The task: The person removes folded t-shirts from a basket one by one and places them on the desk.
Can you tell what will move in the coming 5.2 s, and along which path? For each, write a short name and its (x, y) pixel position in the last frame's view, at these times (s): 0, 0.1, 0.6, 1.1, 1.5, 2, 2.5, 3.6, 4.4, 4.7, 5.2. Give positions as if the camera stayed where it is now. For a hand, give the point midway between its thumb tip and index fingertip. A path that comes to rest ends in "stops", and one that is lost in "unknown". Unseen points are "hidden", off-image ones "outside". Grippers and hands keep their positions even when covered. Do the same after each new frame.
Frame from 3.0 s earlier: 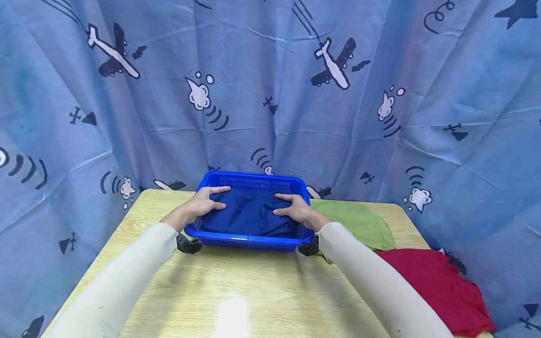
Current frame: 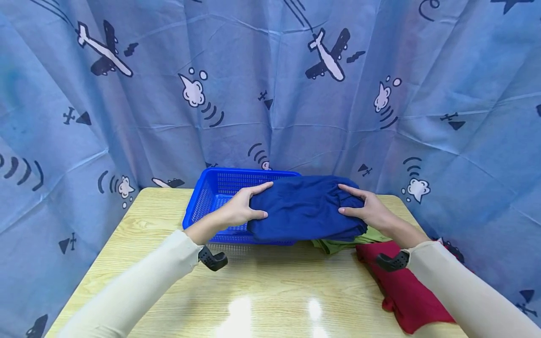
folded navy blue t-shirt: (306, 208) (309, 208) (326, 213) (343, 223) (357, 235) (368, 251) (367, 268) (350, 278) (343, 285) stops
left hand: (281, 197) (283, 199) (297, 204) (313, 214) (326, 226) (336, 244) (335, 264) (312, 276) (304, 282) stops
right hand: (346, 196) (349, 196) (365, 201) (383, 210) (395, 219) (404, 234) (402, 249) (389, 261) (389, 271) stops

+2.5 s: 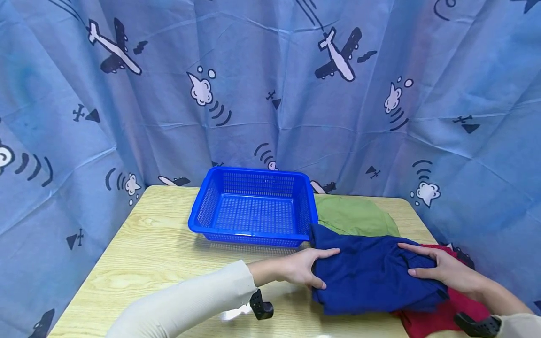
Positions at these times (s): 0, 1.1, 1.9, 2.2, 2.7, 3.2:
folded navy blue t-shirt: (375, 273) (357, 282) (350, 289) stops
left hand: (342, 268) (318, 279) (310, 285) stops
right hand: (411, 254) (398, 266) (397, 277) stops

